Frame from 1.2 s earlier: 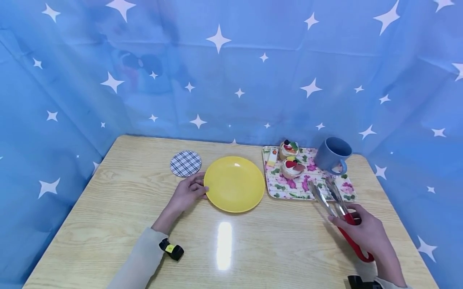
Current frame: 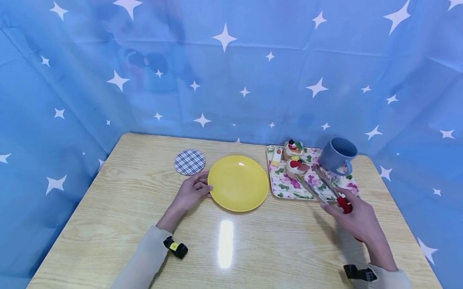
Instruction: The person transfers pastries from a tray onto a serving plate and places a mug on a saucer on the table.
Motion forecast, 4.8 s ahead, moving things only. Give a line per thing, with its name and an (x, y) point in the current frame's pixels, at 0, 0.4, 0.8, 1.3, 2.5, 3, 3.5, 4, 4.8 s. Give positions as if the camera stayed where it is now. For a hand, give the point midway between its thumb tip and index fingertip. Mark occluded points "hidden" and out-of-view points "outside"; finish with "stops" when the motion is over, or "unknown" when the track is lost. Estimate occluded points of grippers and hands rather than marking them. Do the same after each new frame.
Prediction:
metal tongs with red handles: (335, 203) (331, 199) (327, 196) (323, 193) (318, 190) (318, 190) (315, 189) (305, 186) (293, 184)
round cream pastry with strawberry and chocolate: (297, 167) (297, 167) (297, 167) (297, 167) (297, 167) (296, 166) (293, 164) (285, 162) (272, 160)
right hand: (335, 197) (332, 194) (329, 192) (323, 188) (318, 189) (318, 187) (315, 186) (306, 184) (294, 180)

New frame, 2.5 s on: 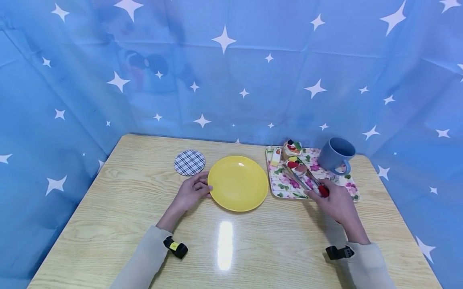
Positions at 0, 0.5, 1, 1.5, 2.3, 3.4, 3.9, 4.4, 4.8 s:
metal tongs with red handles: (317, 189) (317, 190) (314, 188) (305, 186) (292, 184) (273, 180) (262, 179) (260, 180) (256, 183)
round cream pastry with strawberry and chocolate: (296, 167) (295, 166) (292, 164) (284, 162) (272, 160) (251, 159) (241, 159) (239, 162) (235, 166)
right hand: (317, 188) (317, 187) (314, 186) (305, 183) (293, 180) (272, 176) (262, 179) (261, 179) (257, 181)

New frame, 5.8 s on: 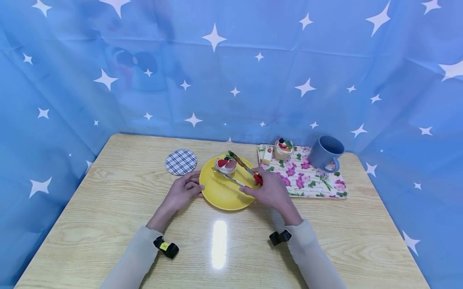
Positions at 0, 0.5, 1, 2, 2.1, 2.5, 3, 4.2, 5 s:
metal tongs with red handles: (250, 181) (255, 178) (262, 174) (281, 167) (283, 167) (289, 166) (295, 165) (299, 167) (297, 170)
right hand: (251, 180) (256, 177) (263, 171) (283, 165) (285, 163) (291, 162) (297, 162) (305, 164) (300, 170)

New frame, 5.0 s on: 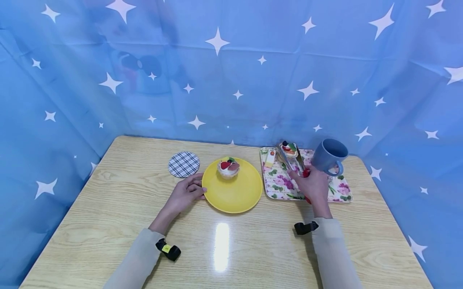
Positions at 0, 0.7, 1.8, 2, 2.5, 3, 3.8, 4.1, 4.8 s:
metal tongs with red handles: (300, 173) (300, 172) (302, 170) (301, 169) (299, 171) (297, 175) (289, 180) (286, 183) (279, 190)
round fruit pastry with blackberry and green leaf: (289, 151) (289, 150) (289, 147) (287, 145) (283, 146) (278, 149) (268, 156) (265, 159) (257, 168)
right hand: (303, 173) (303, 175) (305, 169) (304, 168) (302, 168) (298, 172) (290, 178) (287, 181) (279, 189)

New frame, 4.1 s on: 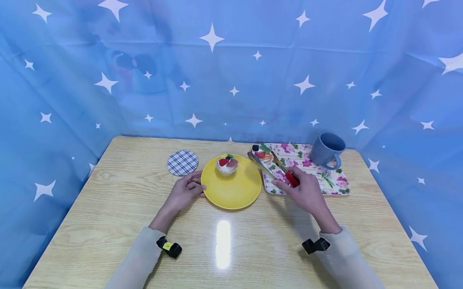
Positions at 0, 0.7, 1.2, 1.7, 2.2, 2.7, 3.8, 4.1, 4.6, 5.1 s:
metal tongs with red handles: (284, 178) (278, 186) (275, 191) (274, 192) (275, 193) (277, 191) (282, 184) (283, 179) (284, 176) (286, 176)
round fruit pastry with blackberry and green leaf: (263, 155) (255, 164) (251, 171) (249, 173) stops
right hand: (285, 176) (278, 184) (275, 190) (275, 194) (276, 194) (278, 191) (282, 182) (285, 177) (286, 174) (290, 173)

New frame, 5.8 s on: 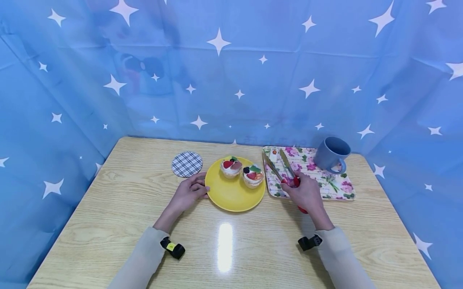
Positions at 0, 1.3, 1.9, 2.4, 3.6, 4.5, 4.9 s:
metal tongs with red handles: (290, 181) (291, 180) (292, 180) (293, 181) (287, 180) (278, 186) (274, 190)
small yellow and white cake slice: (273, 157) (274, 155) (273, 153) (271, 152) (259, 148) (246, 156) (240, 162)
right hand: (294, 178) (295, 177) (296, 177) (296, 177) (289, 181) (281, 186) (276, 192)

